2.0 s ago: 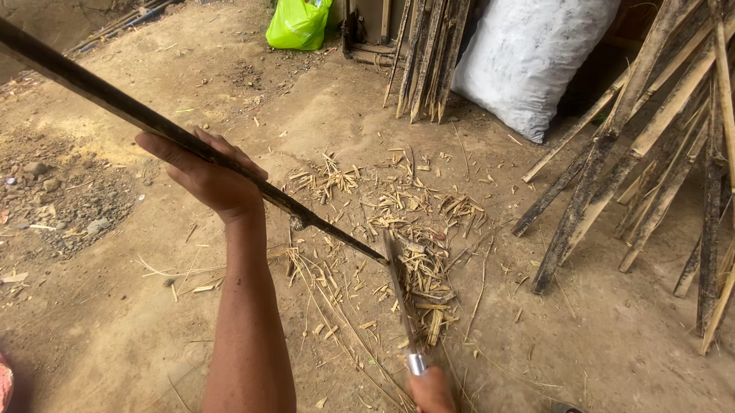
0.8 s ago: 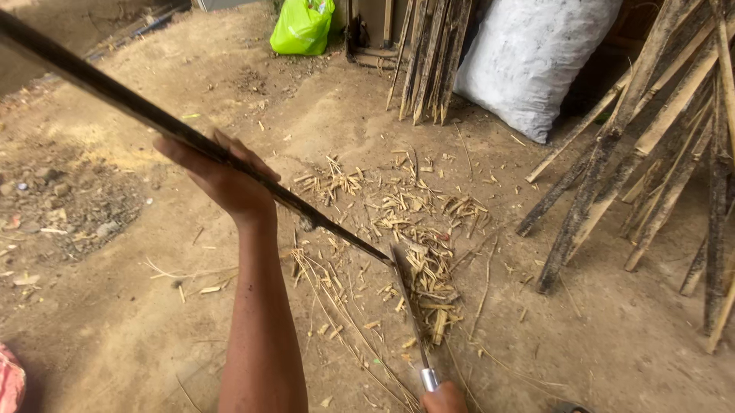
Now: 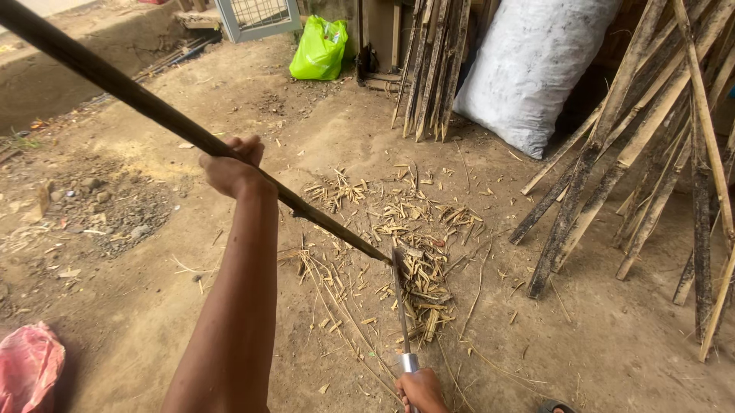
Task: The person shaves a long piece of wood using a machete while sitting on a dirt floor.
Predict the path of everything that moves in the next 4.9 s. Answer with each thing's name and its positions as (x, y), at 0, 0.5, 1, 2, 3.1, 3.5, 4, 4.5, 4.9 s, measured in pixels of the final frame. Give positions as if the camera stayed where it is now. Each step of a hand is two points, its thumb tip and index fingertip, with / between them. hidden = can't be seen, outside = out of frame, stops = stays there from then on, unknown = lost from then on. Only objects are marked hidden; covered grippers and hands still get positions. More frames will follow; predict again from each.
long dark bamboo stake: (207, 141) (228, 123) (258, 117) (268, 125) (275, 122) (255, 127) (267, 131) (274, 129) (277, 129)
machete: (403, 315) (405, 312) (476, 204) (396, 275) (452, 207) (411, 274) (404, 289) (405, 261) (404, 289)
left hand: (203, 156)/(229, 144) (235, 138)/(258, 137) (252, 118)/(273, 119) (258, 121)/(276, 122) (263, 121)/(280, 117) (241, 125)/(260, 124) (250, 130)/(270, 127) (256, 118)/(276, 121) (266, 126)/(282, 126)
right hand: (403, 386)/(403, 390) (407, 380)/(407, 386) (418, 281)/(421, 285) (400, 336)/(403, 338) (415, 290)/(419, 295) (414, 339)/(418, 335) (409, 353)/(412, 355) (408, 323)/(411, 324) (413, 347)/(417, 350)

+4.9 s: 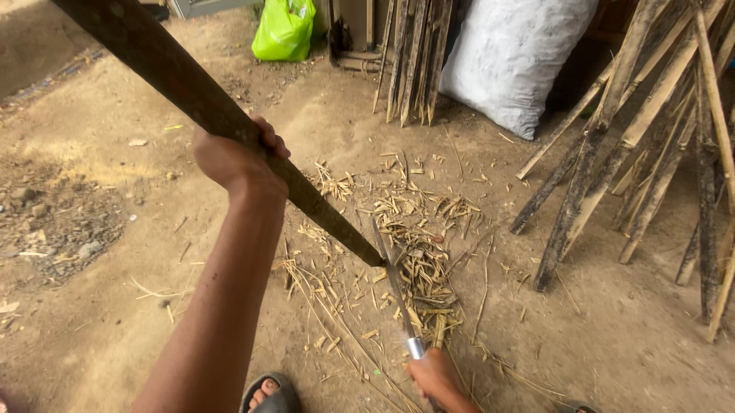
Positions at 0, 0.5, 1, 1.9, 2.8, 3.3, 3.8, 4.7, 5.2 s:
long dark bamboo stake: (227, 120) (222, 121) (223, 121) (208, 131) (221, 126) (232, 122) stops
machete: (399, 296) (418, 222) (415, 247) (406, 276) (400, 269) (408, 304) (421, 236) (496, 213) (401, 299)
left hand: (211, 117)/(234, 116) (195, 111)/(227, 115) (199, 116)/(229, 116) (187, 110)/(226, 136) (188, 107)/(239, 135) (195, 103)/(240, 122) (186, 109)/(233, 128) (178, 103)/(230, 123) (197, 111)/(239, 125)
right hand: (413, 363)/(418, 365) (409, 319)/(414, 325) (412, 327)/(418, 323) (414, 349)/(416, 345) (408, 340)/(413, 337) (425, 362)/(428, 365) (414, 313)/(418, 317) (422, 305)/(424, 315) (413, 386)/(416, 384)

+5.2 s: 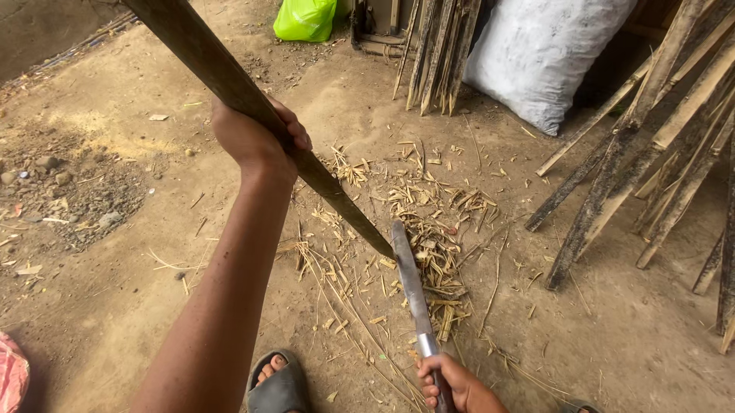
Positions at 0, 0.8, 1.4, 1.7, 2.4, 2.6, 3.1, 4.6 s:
long dark bamboo stake: (253, 103) (254, 101) (265, 111) (252, 112) (265, 110) (270, 107) (255, 117) (255, 108)
machete: (413, 289) (413, 295) (418, 306) (421, 298) (418, 293) (417, 288) (448, 237) (432, 295)
left hand: (221, 87)/(263, 103) (221, 81)/(262, 96) (236, 67)/(275, 116) (235, 75)/(271, 128) (228, 68)/(272, 105) (218, 77)/(250, 88) (203, 87)/(230, 97) (277, 52)/(273, 115)
right hand: (421, 375)/(424, 373) (427, 379)/(431, 380) (416, 368)/(424, 364) (436, 375)/(439, 376) (435, 368)/(442, 372) (426, 366)/(428, 363) (440, 325)/(446, 327) (436, 376)/(441, 374)

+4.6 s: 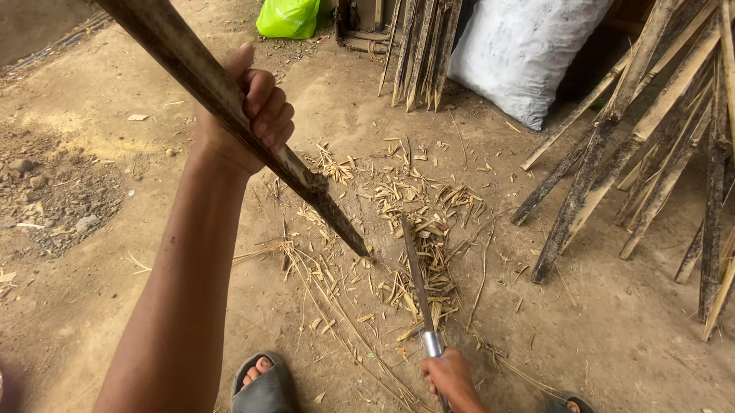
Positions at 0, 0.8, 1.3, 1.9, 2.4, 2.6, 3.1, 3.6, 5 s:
long dark bamboo stake: (224, 101) (212, 99) (195, 103) (208, 97) (181, 83) (166, 69) (161, 109) (218, 126) (207, 135)
machete: (419, 289) (406, 257) (396, 297) (393, 312) (379, 307) (379, 308) (392, 284) (400, 310) (405, 270)
left hand: (245, 43)/(242, 108) (227, 29)/(233, 107) (208, 41)/(217, 113) (179, 67)/(214, 89) (112, 65)/(171, 89) (101, 54)/(155, 61) (130, 33)/(158, 83) (200, 37)/(184, 76) (179, 47)/(166, 87)
right hand: (425, 370)/(430, 368) (411, 342)/(416, 343) (407, 370)/(411, 372) (406, 384)/(411, 383) (382, 387)/(385, 383) (386, 388)/(388, 383) (404, 374)/(405, 363) (413, 381)/(417, 377) (407, 358)/(409, 354)

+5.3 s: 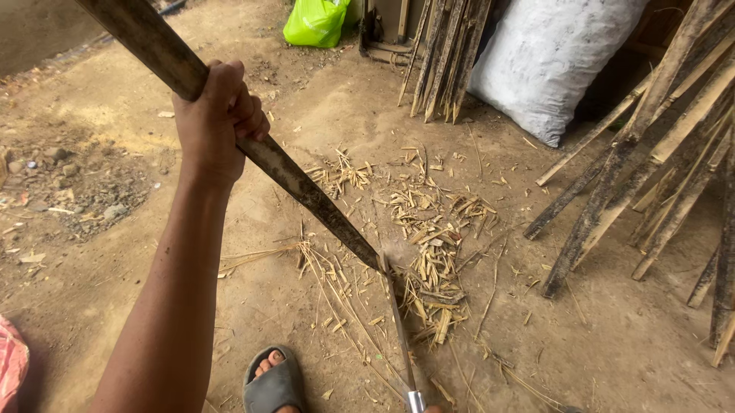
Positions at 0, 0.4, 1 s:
long dark bamboo stake: (253, 145) (253, 148) (283, 139)
machete: (401, 335) (425, 286) (407, 324)
left hand: (239, 68)/(222, 103) (239, 67)/(225, 102) (255, 51)/(256, 66)
right hand: (412, 395)/(417, 392) (417, 374)/(421, 371) (421, 405)/(423, 403)

